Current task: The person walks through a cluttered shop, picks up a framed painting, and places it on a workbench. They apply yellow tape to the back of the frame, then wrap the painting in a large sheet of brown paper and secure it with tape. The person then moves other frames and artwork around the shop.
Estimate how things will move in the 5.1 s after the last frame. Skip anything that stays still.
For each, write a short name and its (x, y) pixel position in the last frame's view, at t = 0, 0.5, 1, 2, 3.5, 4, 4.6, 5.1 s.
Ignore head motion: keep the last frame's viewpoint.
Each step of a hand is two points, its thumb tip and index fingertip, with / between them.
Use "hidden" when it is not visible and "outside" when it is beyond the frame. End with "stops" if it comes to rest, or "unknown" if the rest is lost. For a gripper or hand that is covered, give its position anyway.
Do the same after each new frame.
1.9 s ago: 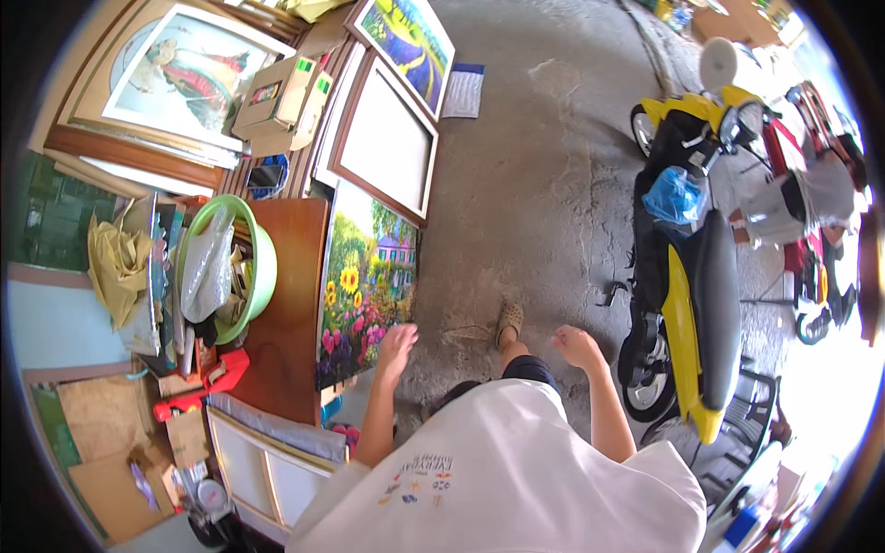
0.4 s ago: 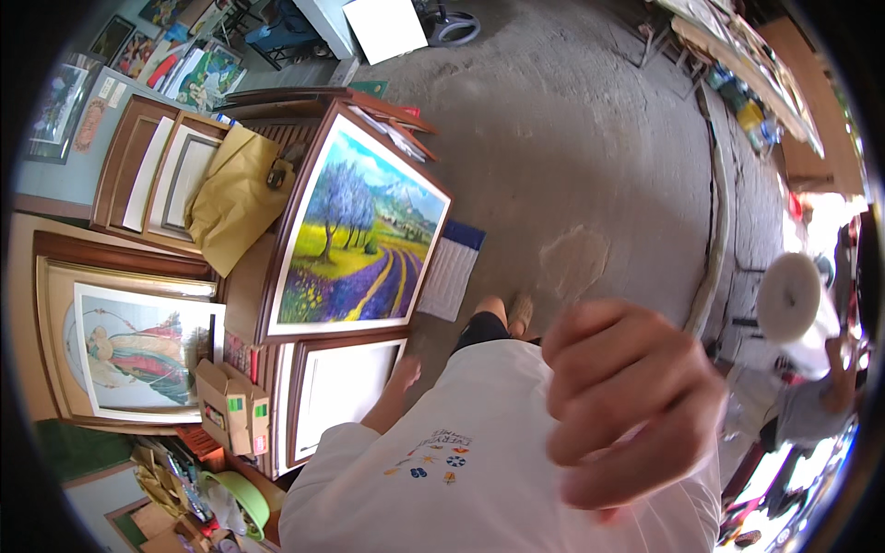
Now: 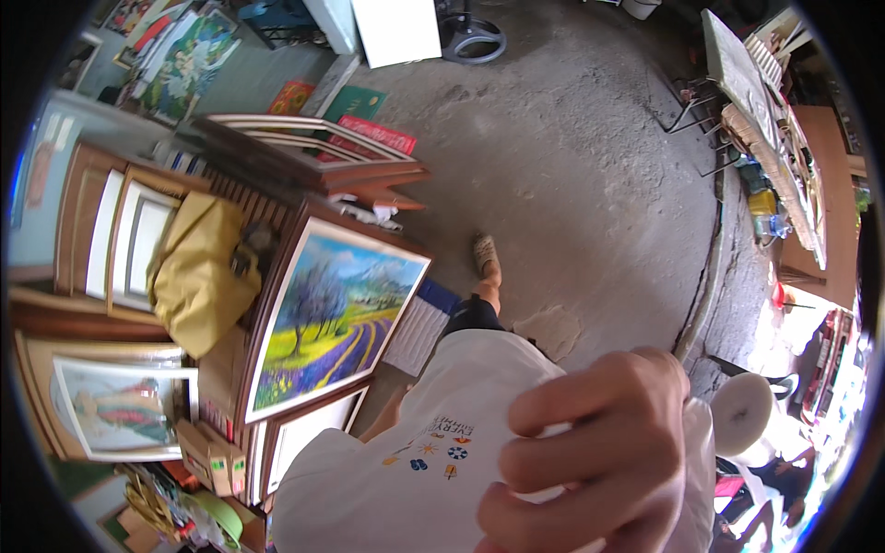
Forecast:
landscape painting on a plywood panel: hidden hidden hidden outside outside outside outside (183, 18)
left hand: (409, 379)/(408, 387) (400, 143)/(403, 151) (390, 167)/(400, 175) (210, 80)/(214, 86) (167, 73)/(168, 77) (173, 49)/(173, 54) (201, 19)/(205, 23) (211, 25)/(204, 34)
right hand: (504, 526)/(528, 518) outside outside (282, 36)/(286, 34) outside outside outside (179, 24)/(181, 23)

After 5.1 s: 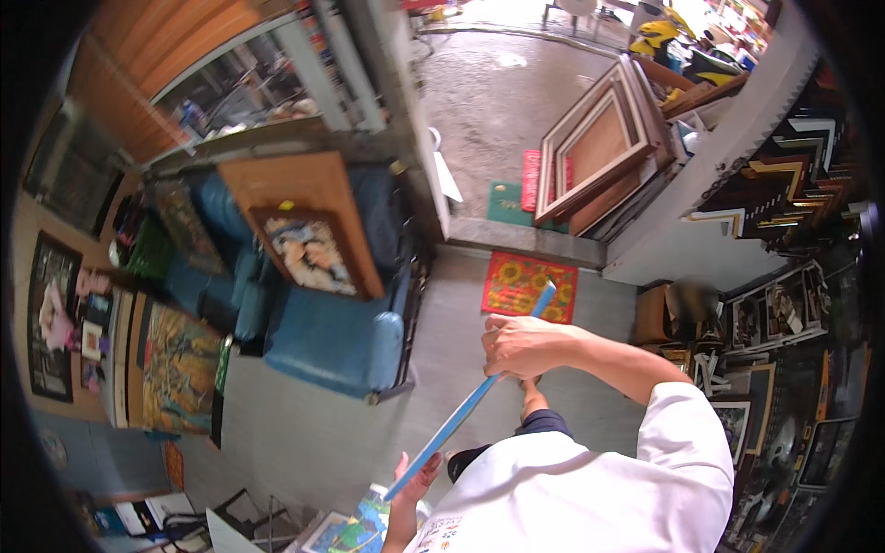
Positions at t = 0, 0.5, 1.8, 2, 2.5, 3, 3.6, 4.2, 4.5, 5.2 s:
landscape painting on a plywood panel: (467, 401) (559, 149) (454, 4) (443, 10) outside outside outside outside stops
left hand: (399, 452)/(429, 452) (507, 241)/(519, 251) (444, 25)/(440, 21) (449, 26)/(447, 29) (458, 7)/(461, 8) outside (386, 7)/(386, 10) (393, 14)/(396, 20) (389, 14)/(393, 19) outside
right hand: (504, 380)/(500, 373) (588, 149)/(591, 147) (604, 73)/(617, 60) (616, 69)/(630, 61) outside outside outside outside/(445, 1) (462, 30)/(463, 32) (501, 15)/(501, 17)

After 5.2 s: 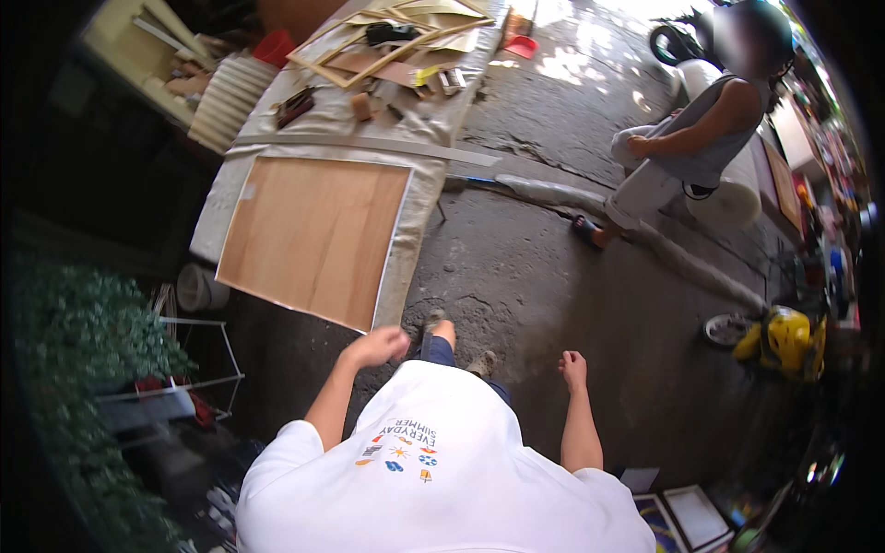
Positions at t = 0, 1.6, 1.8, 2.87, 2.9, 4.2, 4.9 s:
yellow paper note: (426, 73) (419, 84) (419, 82) (334, 155) (331, 174) (342, 226) (326, 240)
left hand: (403, 339)/(401, 345) (407, 106)/(407, 115) (408, 104)/(410, 111) (349, 167)/(353, 173) (346, 182)/(351, 188) (349, 237)/(349, 241) (327, 270)/(328, 273)
right hand: (562, 351)/(560, 354) (429, 88)/(437, 92) (427, 84)/(437, 87) (354, 124)/(362, 127) (356, 149)/(363, 153) (422, 166)/(427, 173) (412, 47)/(417, 31)

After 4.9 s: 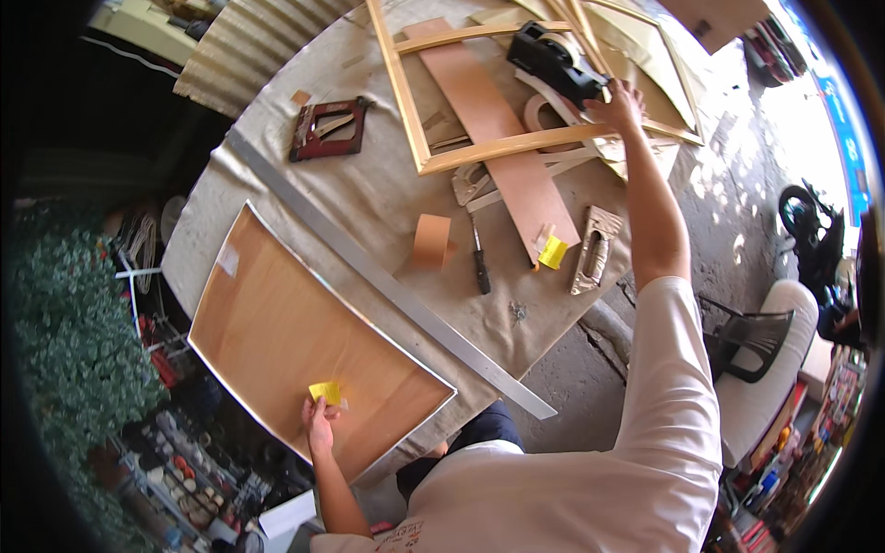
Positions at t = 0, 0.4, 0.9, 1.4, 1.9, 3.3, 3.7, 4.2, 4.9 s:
yellow paper note: (326, 394) (329, 387) (334, 380) (342, 374) (353, 444) (315, 541) (307, 542) (299, 521) (296, 483)
black tape dispenser: (556, 65) (549, 52) (523, 35) (428, 331) (457, 350) (450, 369) stops
left hand: (320, 397)/(321, 395) (322, 393)/(323, 395) (326, 386)/(327, 387) (335, 379)/(336, 377) (342, 450)/(342, 439) (320, 546)/(324, 539) (312, 549)/(313, 537) (307, 524)/(308, 513) (297, 491)/(303, 482)
right hand: (585, 103)/(609, 80) (583, 87)/(600, 59) (563, 54)/(560, 10) (516, 318)/(535, 260) (491, 370)/(514, 340) (344, 550)/outside (334, 551)/outside (322, 532)/(322, 534) (310, 494)/(318, 491)

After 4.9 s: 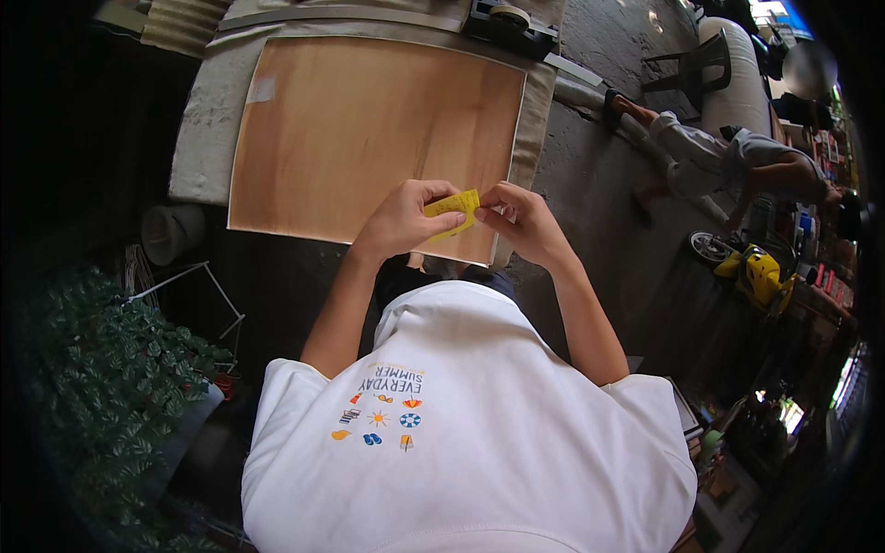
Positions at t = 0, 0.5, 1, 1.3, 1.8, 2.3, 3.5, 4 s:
yellow paper note: (454, 212) (465, 144) (473, 111) (472, 117) stops
left hand: (464, 211)/(462, 201) (460, 138)/(454, 141) (464, 103)/(454, 101) (461, 109)/(452, 108) stops
right hand: (479, 211)/(484, 204) (485, 154)/(485, 158) (493, 122)/(497, 124) (492, 129)/(496, 131) (491, 131)/(497, 133) (491, 131)/(497, 133) (497, 135)/(531, 131) (491, 138)/(518, 130)

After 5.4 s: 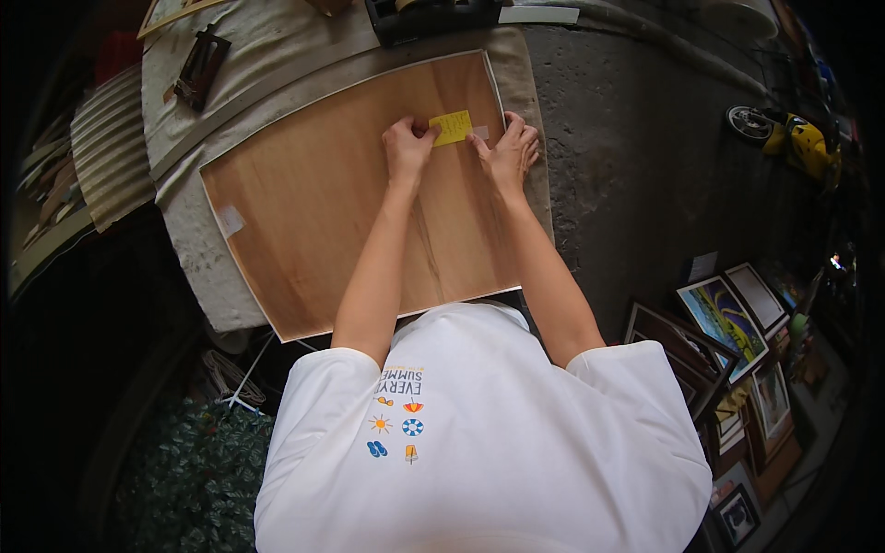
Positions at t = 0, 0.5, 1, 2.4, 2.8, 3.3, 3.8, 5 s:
left hand: (437, 128)/(425, 129) (430, 128)/(392, 98) (428, 132)/(407, 104) (424, 135)/(425, 122) (430, 132)/(425, 120) (424, 129)/(421, 122) (425, 130)/(420, 124) (432, 147)/(415, 144)
right hand: (471, 137)/(511, 114) (485, 136)/(519, 115) outside (456, 141)/(470, 132) (439, 137)/(456, 132) (436, 139)/(455, 135) (437, 133)/(458, 132) (430, 119)/(426, 113)

